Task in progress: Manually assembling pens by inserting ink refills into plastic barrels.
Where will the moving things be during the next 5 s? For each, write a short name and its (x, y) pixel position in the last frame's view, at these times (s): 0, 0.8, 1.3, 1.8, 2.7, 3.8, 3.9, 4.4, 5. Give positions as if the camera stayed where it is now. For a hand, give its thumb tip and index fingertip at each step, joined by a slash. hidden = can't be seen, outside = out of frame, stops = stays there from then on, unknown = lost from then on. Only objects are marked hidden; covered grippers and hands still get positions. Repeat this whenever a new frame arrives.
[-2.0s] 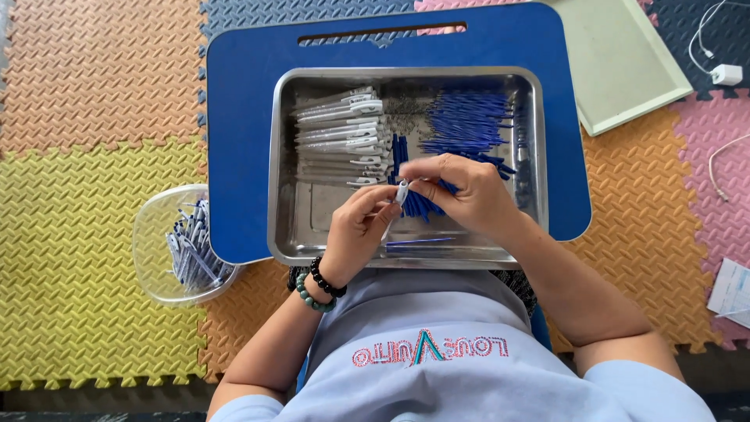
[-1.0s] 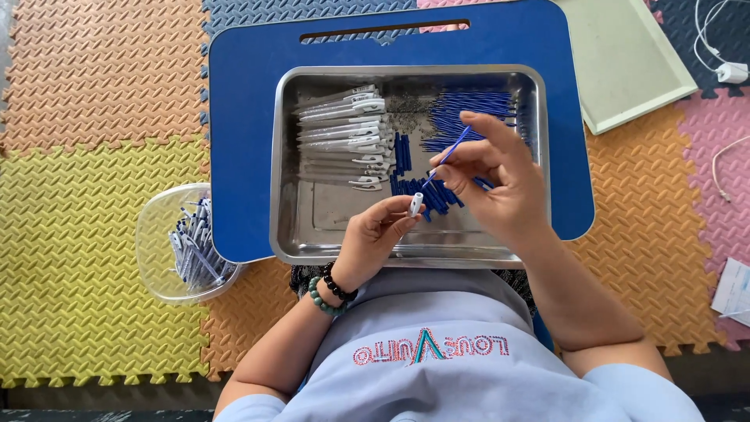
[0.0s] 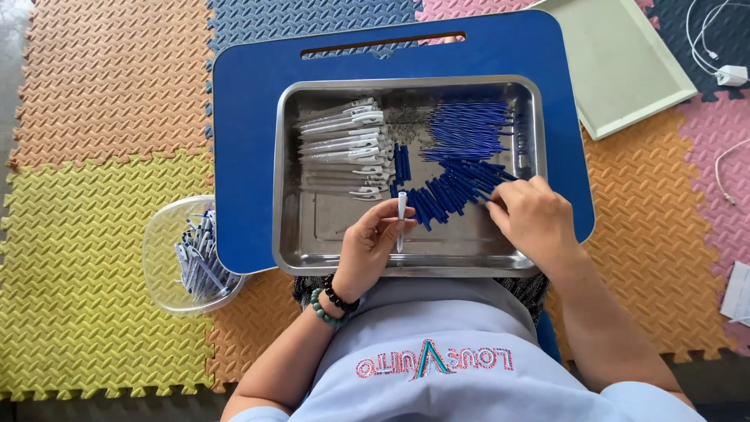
white and clear pen barrel: (401, 218) (410, 221) (406, 215) (413, 207) (417, 209) (292, 174) (218, 178) hidden hidden
short blue pen plunger: hidden (437, 198) (429, 189) (438, 180) hidden hidden hidden hidden hidden
left hand: (402, 226)/(406, 200) (405, 229)/(414, 204) (397, 224)/(410, 204) (398, 224)/(408, 207) (401, 227)/(410, 212) (296, 210)/(288, 184) (224, 206)/(213, 192) (156, 252)/(147, 244) (340, 207)/(343, 187)
right hand: (493, 204)/(499, 201) (447, 194)/(449, 181) (439, 180)/(440, 174) (444, 172)/(443, 171) (439, 183)/(434, 180) (426, 142)/(431, 147) (425, 144)/(429, 147) (420, 155)/(418, 147) (420, 146)/(416, 142)

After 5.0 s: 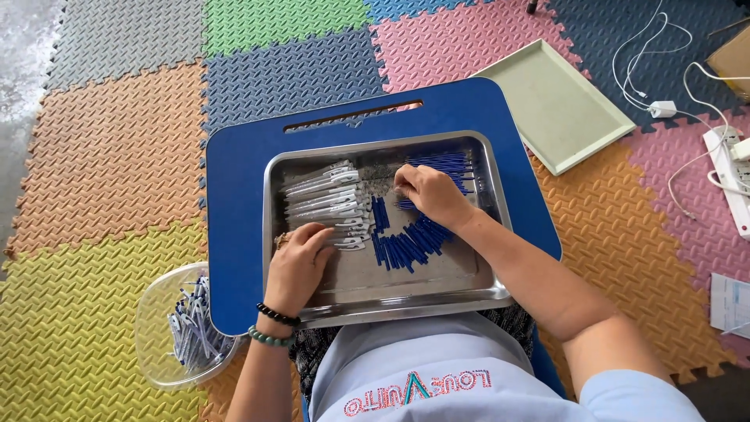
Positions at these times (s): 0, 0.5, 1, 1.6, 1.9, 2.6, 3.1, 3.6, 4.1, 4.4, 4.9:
white and clear pen barrel: hidden (333, 249) (357, 219) (358, 214) (361, 213) (373, 189) (374, 183) (388, 205) (387, 225) (375, 252) (371, 247)
small metal spring: hidden hidden (383, 202) (386, 184) (385, 184) (383, 178) (396, 165) (399, 179) hidden hidden hidden
left hand: (331, 248)/(332, 230) (332, 258)/(331, 245) (361, 232)/(357, 222) (365, 220)/(364, 209) (368, 221)/(367, 209) (381, 196)/(378, 185) (380, 193)/(377, 182) (389, 218)/(386, 197) (386, 238)/(386, 219) (377, 262)/(381, 243) (375, 255)/(377, 237)
right hand: (400, 187)/(396, 184) (395, 199)/(401, 197) (383, 207)/(389, 201) (390, 184)/(388, 182) (392, 184)/(390, 183) (391, 181)/(389, 174) (406, 163)/(404, 163) (408, 178)/(405, 175) (424, 186)/(420, 187) (457, 180)/(463, 184) (447, 189)/(446, 192)

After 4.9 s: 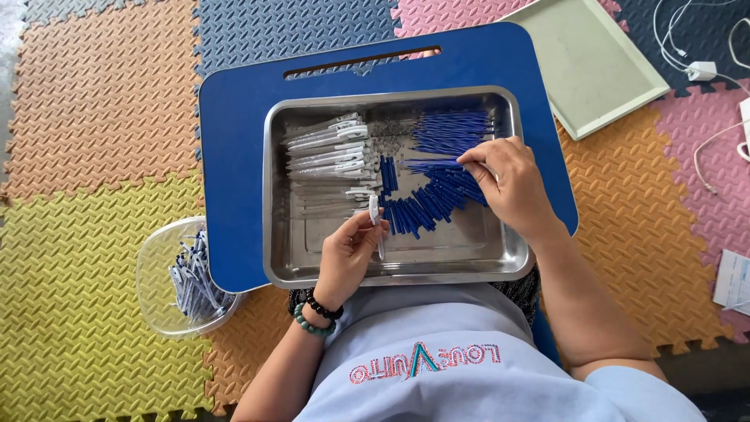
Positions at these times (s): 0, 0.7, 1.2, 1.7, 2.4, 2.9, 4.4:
white and clear pen barrel: (376, 220) (396, 232) (382, 217) (383, 218) (391, 222) stops
blue ink refill: (434, 162) (427, 192) hidden hidden hidden hidden hidden
left hand: (379, 229)/(382, 209) (390, 241)/(395, 218) (384, 233)/(383, 208) (384, 233)/(384, 208) (385, 234)/(392, 214) (382, 231)/(389, 218) (383, 231)/(389, 220)
right hand: (461, 161)/(460, 163) (442, 172)/(448, 164) (427, 222)/(432, 212) (421, 199)/(415, 196) (420, 186)/(416, 179) (413, 192)/(415, 196) (402, 182)/(422, 214)

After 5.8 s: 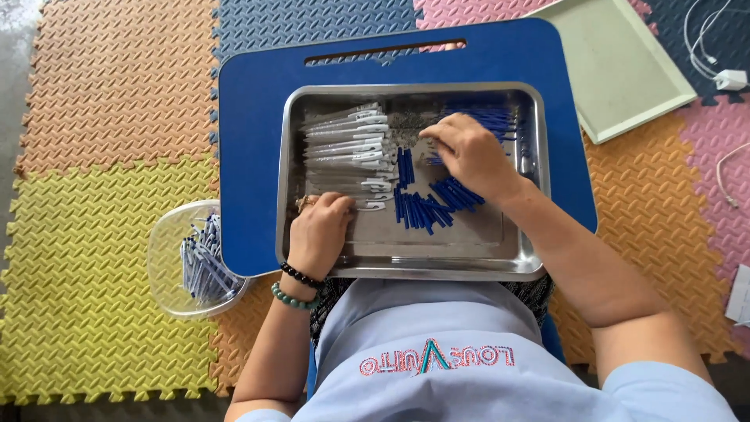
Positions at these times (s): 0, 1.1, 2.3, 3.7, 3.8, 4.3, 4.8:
white and clear pen barrel: (352, 205) (348, 199) (406, 212) (402, 210) (404, 210) (407, 210) (416, 207)
blue ink refill: hidden hidden hidden (478, 143) (481, 156) (448, 165) (444, 154)
left hand: (349, 212)/(351, 204) (356, 211)/(354, 197) (402, 232)/(407, 211) (399, 231)/(403, 207) (400, 230)/(404, 205) (399, 231)/(405, 205) (403, 229)/(410, 209)
right hand: (435, 143)/(427, 140) (405, 163)/(404, 157) (423, 198)/(418, 192) (512, 137)/(512, 142) (512, 135)/(507, 141) (486, 131)/(483, 136) (463, 110)/(469, 111)

